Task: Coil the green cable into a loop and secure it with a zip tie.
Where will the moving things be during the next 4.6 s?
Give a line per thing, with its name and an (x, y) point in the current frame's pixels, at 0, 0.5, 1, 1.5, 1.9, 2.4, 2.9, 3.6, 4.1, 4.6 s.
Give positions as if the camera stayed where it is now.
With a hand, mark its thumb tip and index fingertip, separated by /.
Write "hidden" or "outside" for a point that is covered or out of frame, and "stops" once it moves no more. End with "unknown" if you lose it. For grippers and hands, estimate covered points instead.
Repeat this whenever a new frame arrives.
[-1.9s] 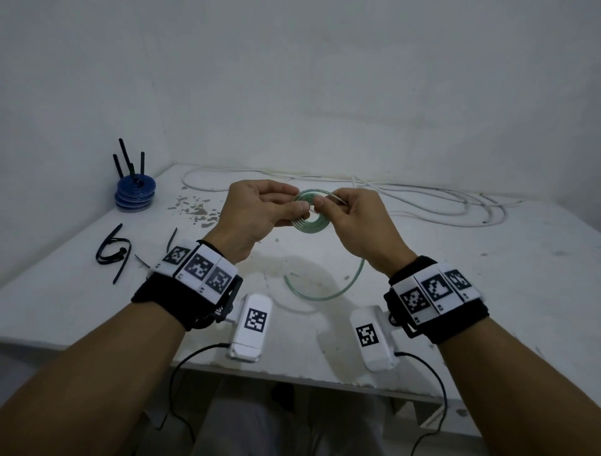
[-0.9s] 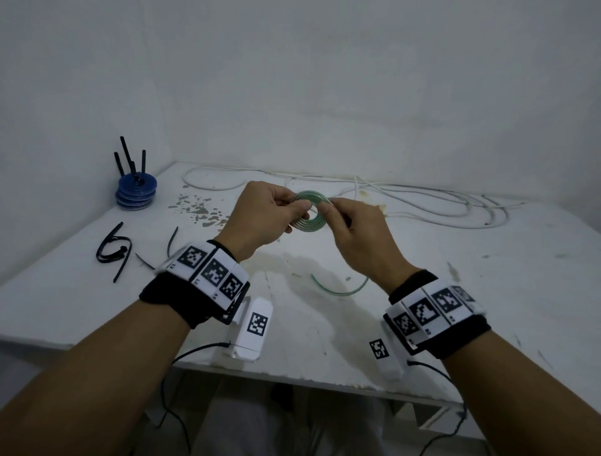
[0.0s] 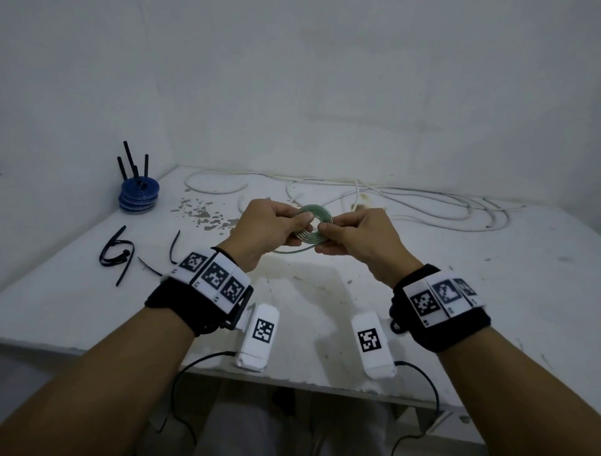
green cable: (313, 224) (318, 211) (311, 227) (308, 223) (305, 210) (271, 194) (169, 240) (139, 238) (155, 228) (203, 224)
black zip tie: (172, 250) (172, 250) (172, 250) (172, 250) (172, 250) (172, 250) hidden hidden (158, 212) (190, 246)
left hand: (312, 213)/(308, 218) (290, 200)/(295, 204) (308, 209)/(316, 213) (306, 213)/(308, 207) (299, 202)/(300, 195) (262, 189)/(271, 190) (151, 208)/(174, 213) (121, 210)/(139, 221) (136, 201)/(155, 211) (186, 196)/(199, 212)
right hand: (319, 225)/(319, 230) (326, 217)/(324, 223) (319, 230)/(320, 239) (332, 209)/(333, 202) (319, 216)/(313, 212) (281, 201)/(275, 193) (178, 234)/(172, 241) (175, 262)/(178, 259) (181, 214)/(172, 216) (212, 244)/(200, 251)

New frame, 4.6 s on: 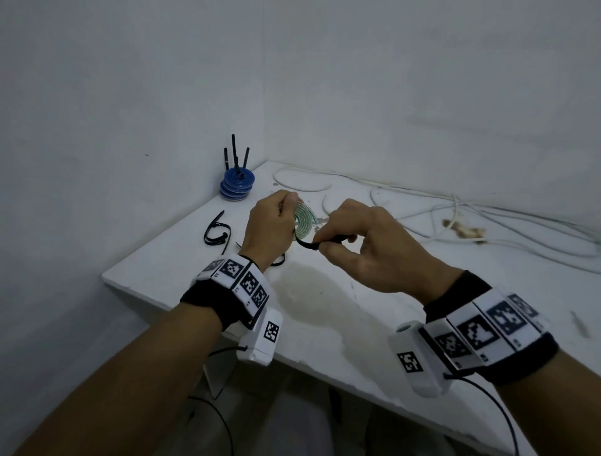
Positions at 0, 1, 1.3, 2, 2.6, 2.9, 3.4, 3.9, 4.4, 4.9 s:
green cable: (302, 220) (330, 232) (329, 231) (326, 232) (331, 235) (329, 239) (329, 244) stops
black zip tie: (317, 244) (337, 232) (341, 226) (355, 234) (332, 220) (348, 225) (345, 221) (347, 222) (346, 224) (348, 228)
left hand: (292, 192)/(299, 208) (336, 206)/(341, 215) (336, 203)/(343, 212) (331, 201)/(334, 216) (325, 201)/(339, 226) (335, 205)/(343, 226) (335, 210)/(342, 228) (338, 211)/(341, 232) (339, 213)/(342, 235) (345, 215)/(341, 240)
right hand: (324, 244)/(311, 249) (362, 246)/(355, 234) (335, 246)/(331, 251) (359, 221)/(383, 199) (362, 236)/(361, 230) (362, 231)/(362, 222) (351, 232)/(339, 222) (350, 231)/(338, 225) (348, 231)/(338, 225) (347, 236)/(333, 234)

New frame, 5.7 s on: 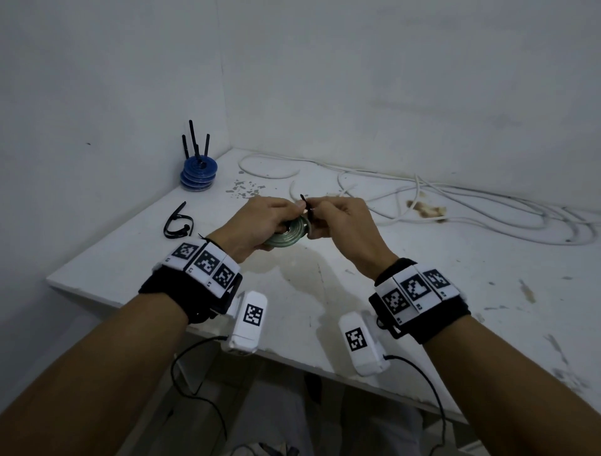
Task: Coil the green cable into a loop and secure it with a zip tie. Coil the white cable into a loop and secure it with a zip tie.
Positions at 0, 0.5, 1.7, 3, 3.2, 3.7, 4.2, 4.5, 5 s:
green cable: (290, 232) (297, 236) (295, 237) (283, 236) (263, 237) (211, 162) stops
black zip tie: (308, 209) (308, 218) (321, 208) (303, 182) (279, 182) (228, 136) (219, 146) (226, 151) (227, 151)
white cable: (380, 196) (380, 196) (380, 196) (380, 196) (380, 196) (380, 196) (380, 196) (380, 196) (320, 210)
left hand: (305, 202)/(303, 221) (299, 199)/(303, 225) (296, 194)/(294, 221) (292, 204)/(288, 229) (267, 207)/(266, 227) (206, 157)/(202, 162) (203, 158)/(189, 167) (199, 148)/(184, 154) (302, 190)/(295, 185)
right hand: (312, 206)/(301, 214) (322, 200)/(319, 215) (300, 233)/(313, 223) (293, 190)/(296, 210) (268, 191)/(267, 204) (247, 172)/(252, 184) (252, 188)/(257, 198) (258, 193)/(264, 204) (332, 210)/(335, 208)

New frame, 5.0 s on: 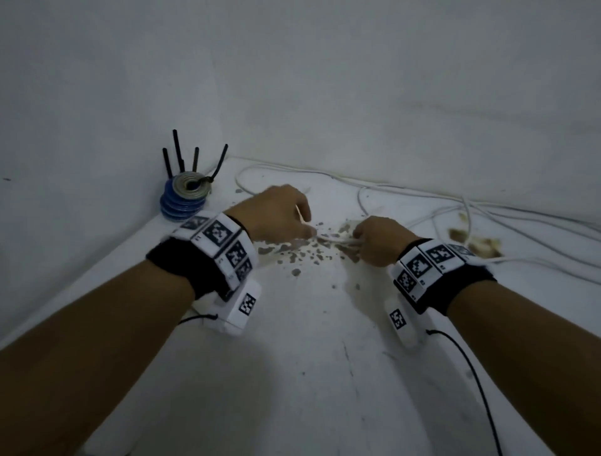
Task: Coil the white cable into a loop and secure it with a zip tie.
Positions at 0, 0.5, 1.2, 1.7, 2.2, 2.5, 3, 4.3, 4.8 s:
white cable: (336, 240) (395, 168) (425, 148) (404, 229) (416, 257) (421, 245) (428, 237) (469, 197) (443, 219)
left hand: (318, 229)/(308, 218) (354, 164)/(356, 193) (439, 204)/(452, 219) (407, 187)/(404, 187) (459, 202)/(454, 212) (440, 180)/(443, 200) (429, 188)/(445, 204) (395, 143)/(391, 141) (448, 195)/(447, 152)
right hand: (356, 248)/(358, 242) (445, 211)/(445, 222) (497, 235)/(472, 203) (481, 186)/(462, 222) (445, 221)/(446, 218) (472, 206)/(471, 190) (491, 203)/(483, 179) (532, 173)/(518, 181) (485, 183)/(471, 187)

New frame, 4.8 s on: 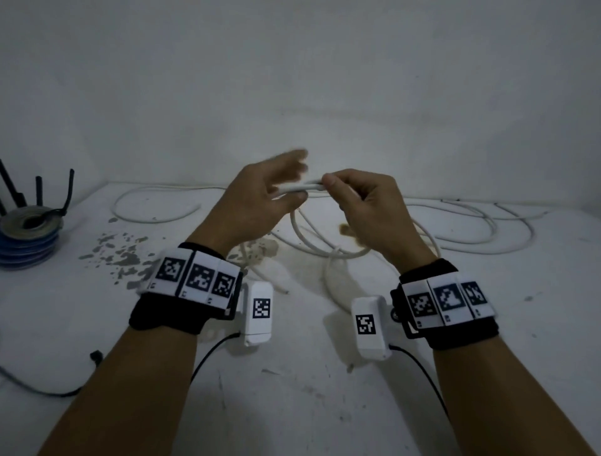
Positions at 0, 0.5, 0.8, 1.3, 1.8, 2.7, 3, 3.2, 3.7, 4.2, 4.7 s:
white cable: (329, 216) (338, 203) (328, 212) (311, 161) (303, 189) (308, 169) (319, 167) (314, 167) (283, 190) (288, 230) (284, 219)
left hand: (305, 192)/(300, 151) (276, 170)/(281, 166) (307, 177)/(322, 176) (268, 159)/(281, 161) (281, 163)/(287, 183) (279, 159)/(289, 196) (288, 161)/(296, 192) (290, 171)/(302, 191) (254, 143)/(264, 160) (305, 193)/(308, 202) (298, 178)/(300, 178)
right hand: (330, 175)/(319, 181) (369, 152)/(352, 170) (336, 164)/(325, 178) (370, 157)/(364, 172) (356, 169)/(354, 208) (343, 174)/(350, 186) (329, 175)/(342, 179) (327, 174)/(334, 136) (342, 179)/(335, 193) (317, 199)/(320, 201) (349, 196)/(339, 208)

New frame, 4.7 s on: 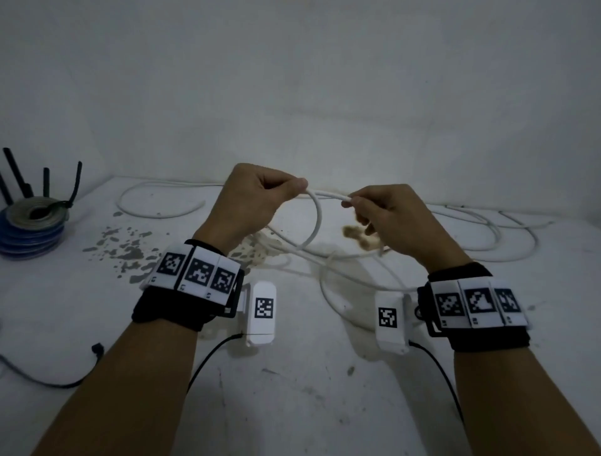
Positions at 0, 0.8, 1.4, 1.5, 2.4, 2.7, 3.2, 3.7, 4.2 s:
white cable: (289, 219) (293, 206) (303, 239) (302, 244) (276, 208) (264, 206) (280, 223) (279, 229) (307, 225)
left hand: (305, 178)/(307, 178) (283, 157)/(293, 172) (318, 192)/(313, 214) (321, 197)/(318, 216) (270, 175)/(283, 179) (244, 171)/(260, 173) (278, 187)/(290, 195) (271, 180)/(287, 187) (309, 202)/(316, 196)
right hand: (355, 199)/(345, 210) (319, 208)/(331, 207) (323, 227)/(320, 225) (319, 227)/(313, 225) (341, 225)/(350, 211) (356, 178)/(359, 182) (369, 155)/(360, 126) (377, 157)/(373, 169) (317, 205)/(313, 207)

